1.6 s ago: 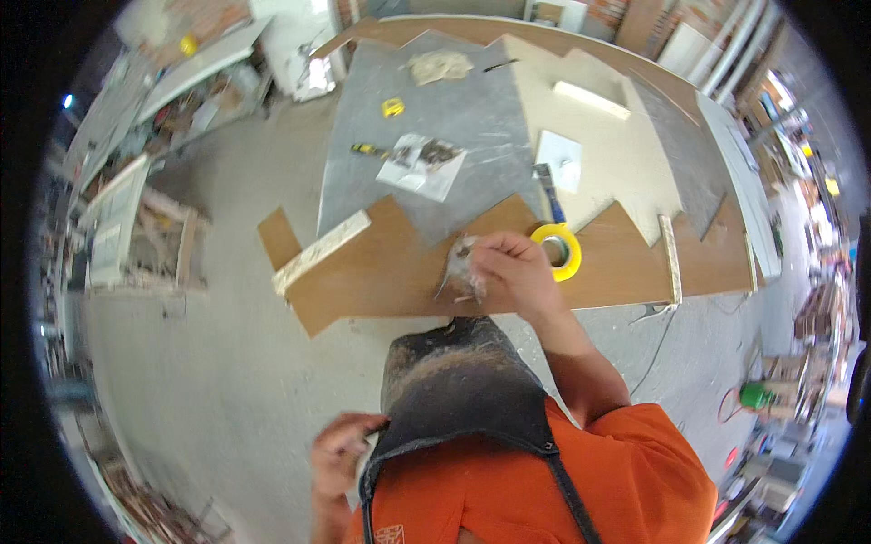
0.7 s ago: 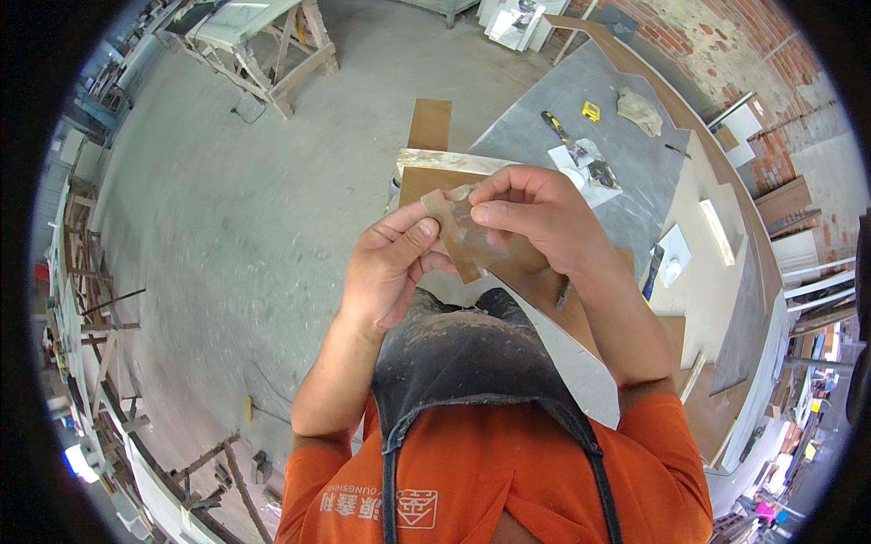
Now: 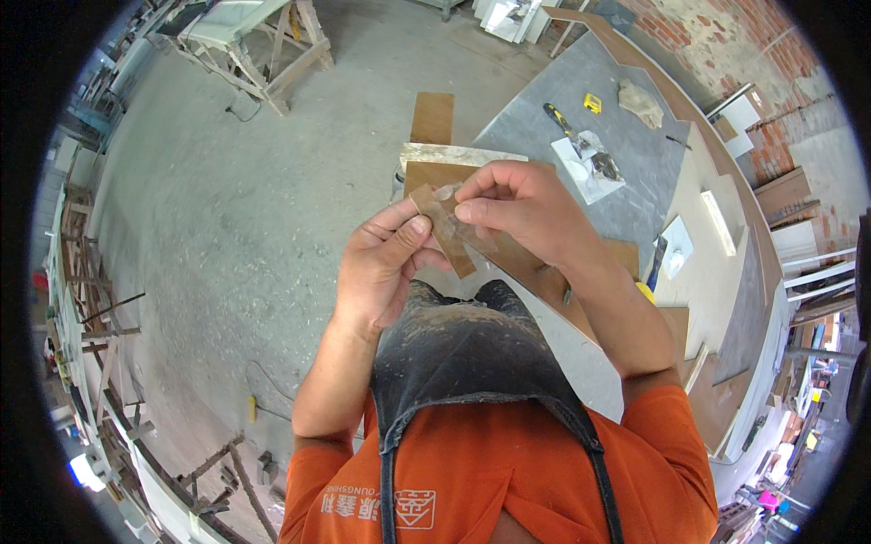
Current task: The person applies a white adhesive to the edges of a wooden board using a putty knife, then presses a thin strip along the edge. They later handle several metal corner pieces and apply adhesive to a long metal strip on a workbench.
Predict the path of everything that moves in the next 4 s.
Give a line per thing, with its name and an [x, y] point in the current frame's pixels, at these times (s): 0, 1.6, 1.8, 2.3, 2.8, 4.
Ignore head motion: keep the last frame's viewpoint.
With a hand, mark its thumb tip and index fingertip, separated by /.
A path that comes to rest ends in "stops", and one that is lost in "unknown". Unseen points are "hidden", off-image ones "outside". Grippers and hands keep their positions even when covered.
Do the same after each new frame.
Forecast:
right hand: [463, 212]/[462, 204] [458, 211]/[458, 210] [455, 211]/[456, 211] [458, 211]/[458, 211] [458, 211]/[460, 210] [445, 231]/[470, 190]

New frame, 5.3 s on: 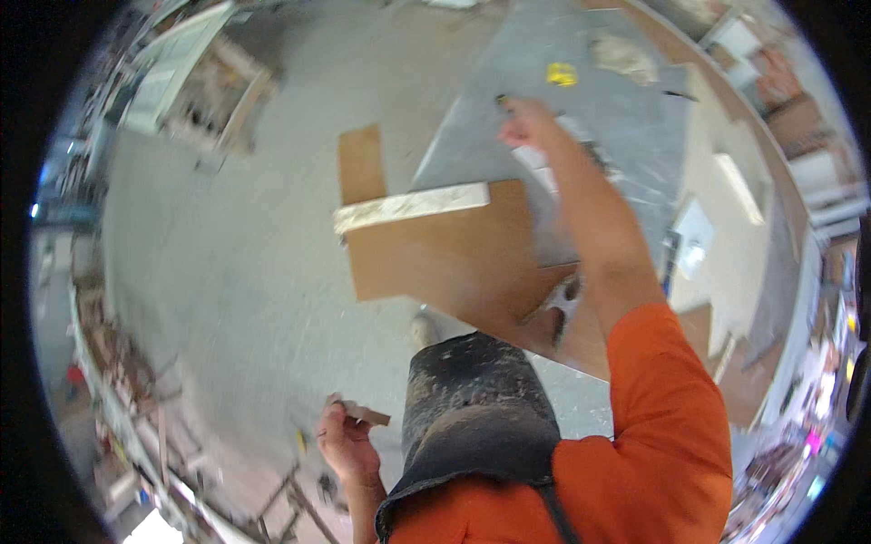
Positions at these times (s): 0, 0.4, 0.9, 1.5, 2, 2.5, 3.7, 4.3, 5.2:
small brown wooden edge strip: [362, 413] [380, 424] [383, 387] [400, 406] [388, 428] [388, 444] [432, 428] stops
piece of clear tape: [347, 405] [362, 418] hidden hidden hidden [366, 437] hidden hidden hidden
wide putty knife with yellow-black handle: [508, 105] [546, 99] [649, 213] [590, 205] [556, 213] [448, 297] [434, 264] [411, 274] [422, 254]
left hand: [334, 409]/[336, 395] [351, 422]/[352, 409] [353, 375]/[358, 359] [371, 398]/[370, 384] [361, 428]/[362, 413] [365, 444]/[369, 433] [413, 428]/[418, 417] stops
right hand: [503, 104]/[507, 111] [553, 86]/[545, 92] [635, 226]/[634, 201] [604, 221]/[593, 202] [570, 227]/[553, 218] [462, 312]/[443, 291] [448, 281]/[426, 264] [427, 285]/[405, 272] [446, 262]/[418, 253]

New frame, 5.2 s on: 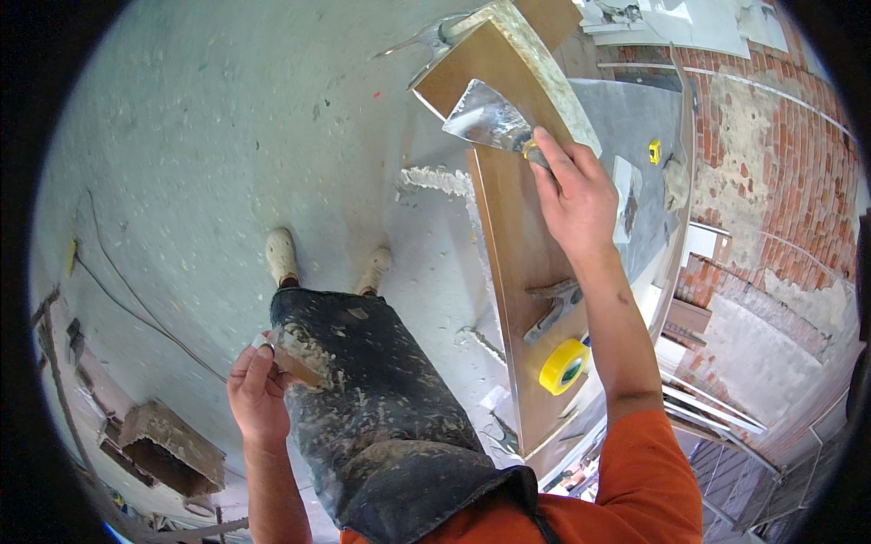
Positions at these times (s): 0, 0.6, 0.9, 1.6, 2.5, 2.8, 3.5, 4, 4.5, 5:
small brown wooden edge strip: [293, 364] [316, 370] [347, 374] [347, 383] [303, 388] [336, 373] [437, 354] [416, 368] [364, 398] [309, 385]
piece of clear tape: hidden [301, 350] [338, 352] hidden hidden hidden hidden [420, 353] [353, 375] hidden
wide putty knife with yellow-black handle: [514, 135] [626, 262] [619, 250] [564, 213] [626, 180] [619, 252] stops
narrow putty knife with blue handle: [617, 330] [617, 330] [617, 330] [617, 330] [617, 330] [617, 330] [613, 339] [601, 350] [650, 315] [514, 200]
left hand: [262, 347]/[273, 340] [286, 348]/[292, 334] [327, 353]/[330, 333] [320, 368]/[334, 355] [267, 372]/[276, 365] [315, 354]/[317, 336] [454, 333]/[440, 305] [430, 348]/[415, 318] [338, 382]/[344, 377] [280, 372]/[289, 366]
right hand: [540, 170]/[540, 132] [613, 279]/[615, 273] [603, 265]/[611, 252] [565, 238]/[574, 203] [608, 205]/[628, 184] [603, 266]/[607, 259] [588, 347]/[594, 343] [583, 360]/[581, 355] [642, 336]/[630, 317] [532, 230]/[539, 201]

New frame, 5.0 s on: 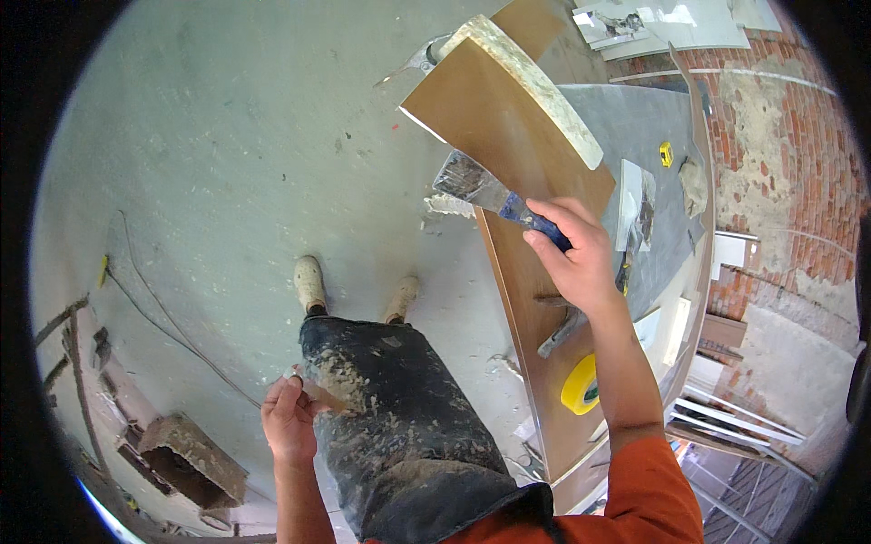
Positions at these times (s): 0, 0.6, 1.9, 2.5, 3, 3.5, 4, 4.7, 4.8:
small brown wooden edge strip: [318, 393] [327, 386] [389, 352] [357, 371] [317, 384] [312, 386] [249, 354] outside outside
piece of clear tape: hidden hidden hidden hidden hidden hidden [232, 321] outside hidden
narrow putty knife with blue handle: [501, 200] [517, 176] [619, 368] [569, 262] [488, 185] [516, 171] [609, 294] [457, 274] [398, 244]
left hand: [291, 378]/[301, 373] [298, 370]/[307, 360] [385, 327]/[387, 316] [331, 356]/[343, 353] [291, 373]/[297, 358] [288, 373]/[295, 362] [217, 325]/[230, 317] outside outside
right hand: [531, 235]/[534, 204] [545, 210]/[546, 182] [606, 386]/[609, 383] [586, 300]/[596, 272] [522, 221]/[524, 194] [550, 213]/[551, 185] [619, 346]/[591, 309] [405, 307]/[420, 273] [352, 263]/[375, 242]

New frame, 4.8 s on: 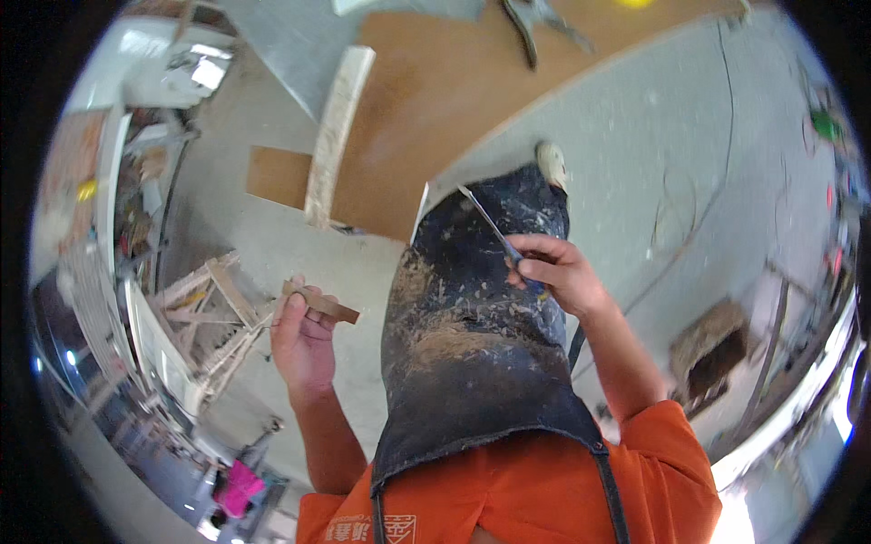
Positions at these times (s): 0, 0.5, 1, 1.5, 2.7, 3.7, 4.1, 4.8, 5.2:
small brown wooden edge strip: [324, 305] [338, 310] [338, 318] [342, 323] [292, 262] [463, 224] [432, 219] stops
piece of clear tape: hidden hidden hidden hidden [290, 258] [446, 224] [417, 221] stops
narrow putty knife with blue handle: [504, 241] [414, 242] [398, 242] [401, 239] outside hidden hidden hidden hidden
left hand: [292, 300]/[299, 278] [321, 293]/[328, 279] [323, 303]/[329, 291] [327, 308]/[332, 295] [270, 276]/[269, 255] [459, 238]/[449, 228] [433, 230]/[425, 226] stops
right hand: [521, 265]/[506, 243] [421, 268]/[423, 250] [405, 267]/[410, 247] [406, 271]/[410, 251] [646, 15]/[651, 20] [462, 211]/[441, 206] [421, 214]/[417, 207] [415, 214]/[408, 208] [416, 212]/[408, 207]

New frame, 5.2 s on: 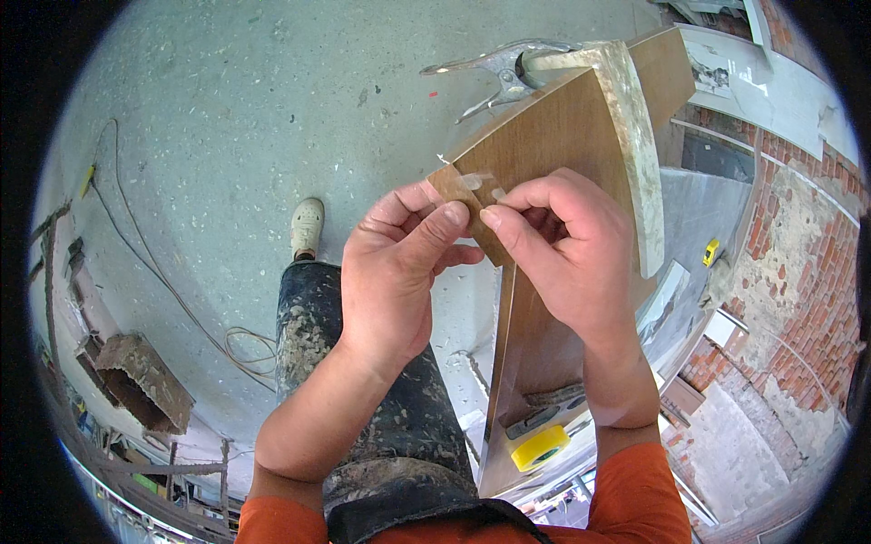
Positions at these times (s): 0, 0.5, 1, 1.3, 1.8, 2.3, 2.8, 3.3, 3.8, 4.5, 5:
small brown wooden edge strip: [470, 215] [473, 218] [474, 219] [476, 219] [469, 209] [472, 214] [477, 213] [487, 221] [494, 222] stops
piece of clear tape: [480, 186] [477, 186] [475, 188] [475, 190] [470, 192] [478, 187] [473, 174] [496, 174] hidden hidden hidden
left hand: [450, 206]/[457, 186] [460, 198]/[459, 195] [466, 199]/[464, 196] [466, 198]/[467, 195] [467, 200]/[468, 198] [458, 190]/[462, 190] [466, 188]/[468, 188] [477, 183]/[477, 178] [488, 163]/[495, 184] [485, 159]/[496, 181] [487, 166]/[499, 186]
right hand: [496, 214]/[513, 209] [493, 214]/[514, 211] [494, 214]/[513, 213] [496, 214]/[514, 213] [495, 216]/[516, 217] [496, 214]/[518, 216] [494, 208]/[509, 205] [496, 207]/[513, 209] [499, 195]/[519, 202] [504, 191]/[525, 198] [508, 194]/[529, 198]

